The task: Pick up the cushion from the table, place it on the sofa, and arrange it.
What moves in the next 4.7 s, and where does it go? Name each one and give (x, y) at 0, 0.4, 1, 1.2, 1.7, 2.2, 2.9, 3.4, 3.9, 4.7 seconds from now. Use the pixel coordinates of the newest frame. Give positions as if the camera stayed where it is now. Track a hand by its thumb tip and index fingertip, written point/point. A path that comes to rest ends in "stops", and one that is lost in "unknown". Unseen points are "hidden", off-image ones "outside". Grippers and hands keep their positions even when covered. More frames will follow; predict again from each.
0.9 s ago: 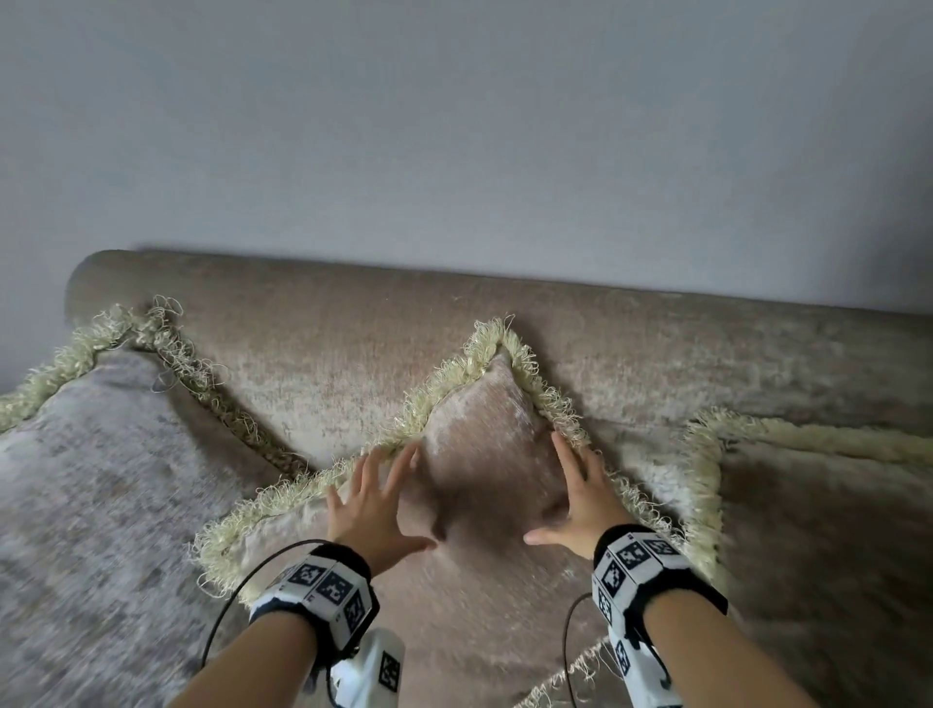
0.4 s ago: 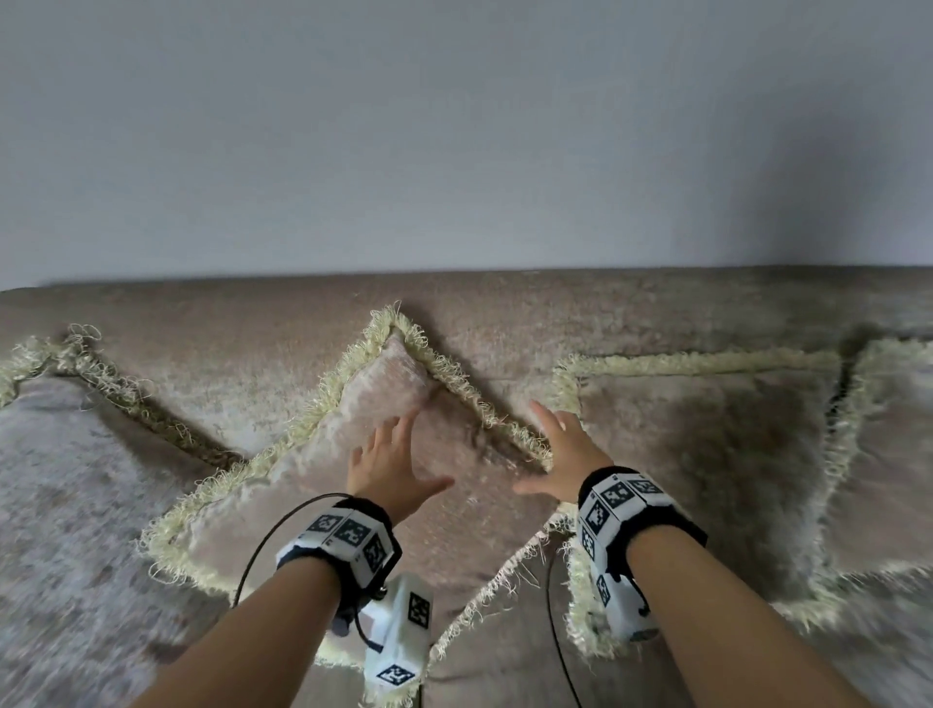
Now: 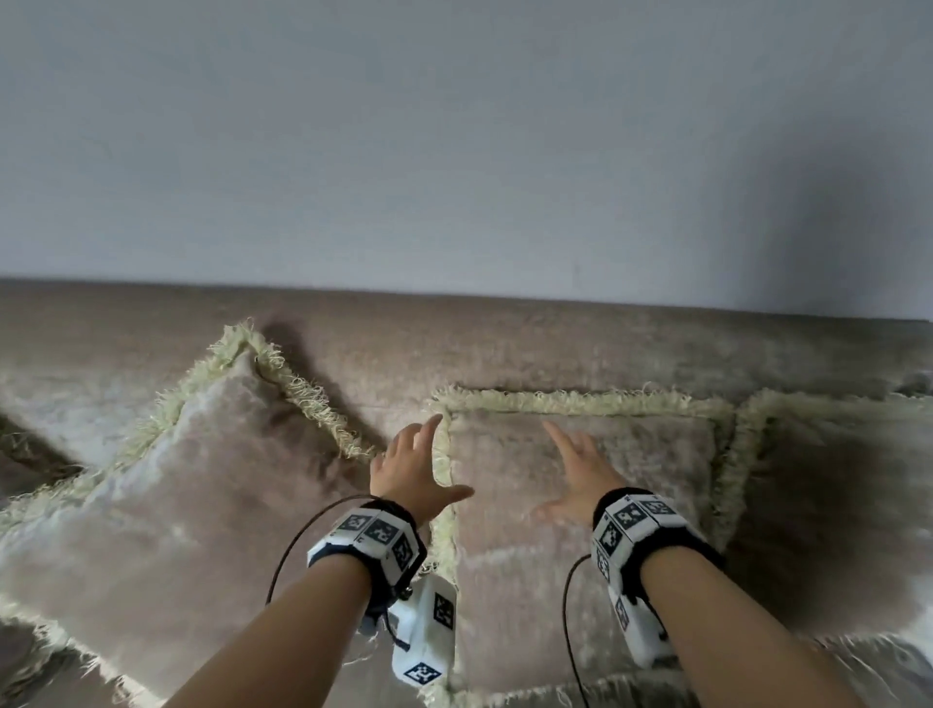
beige velvet cushion with cream fringe: (580, 543) (580, 543) (568, 513) (560, 518) (560, 517) (530, 514) (524, 516) (542, 513) (550, 512) (560, 500)
left hand: (473, 484)/(434, 409) (581, 479)/(548, 406) (582, 478)/(553, 392) (571, 481)/(532, 406) (541, 477)/(478, 417) (481, 474)/(429, 448) (517, 475)/(441, 450) (495, 446)/(439, 462) (499, 457)/(449, 471) (544, 491)/(496, 411)
right hand: (527, 513)/(543, 417) (664, 499)/(702, 426) (656, 498)/(697, 443) (649, 484)/(676, 447) (635, 444)/(657, 409) (595, 469)/(605, 388) (601, 499)/(623, 440) (599, 462)/(605, 416) (608, 468)/(616, 420) (613, 484)/(624, 402)

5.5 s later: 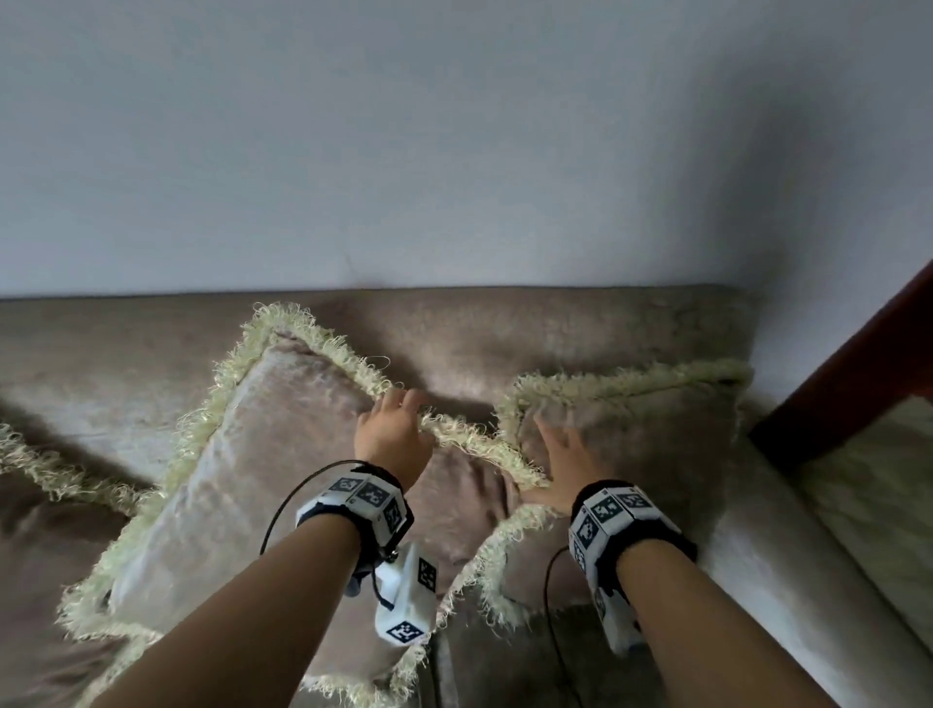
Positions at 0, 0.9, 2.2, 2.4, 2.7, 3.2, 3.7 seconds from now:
beige velvet cushion with cream fringe: (627, 482) (602, 487) (619, 468) (606, 457) (582, 497) (572, 507) (583, 502)
left hand: (423, 425)/(422, 393) (662, 440)/(621, 367) (695, 394)/(650, 396) (654, 381)/(624, 387) (584, 437)/(551, 453) (599, 453)/(539, 433) (582, 434)/(548, 426)
right hand: (519, 496)/(533, 411) (708, 469)/(742, 420) (727, 404)/(725, 373) (710, 364)/(715, 316) (675, 435)/(671, 358) (659, 459)/(658, 395) (655, 446)/(664, 398)

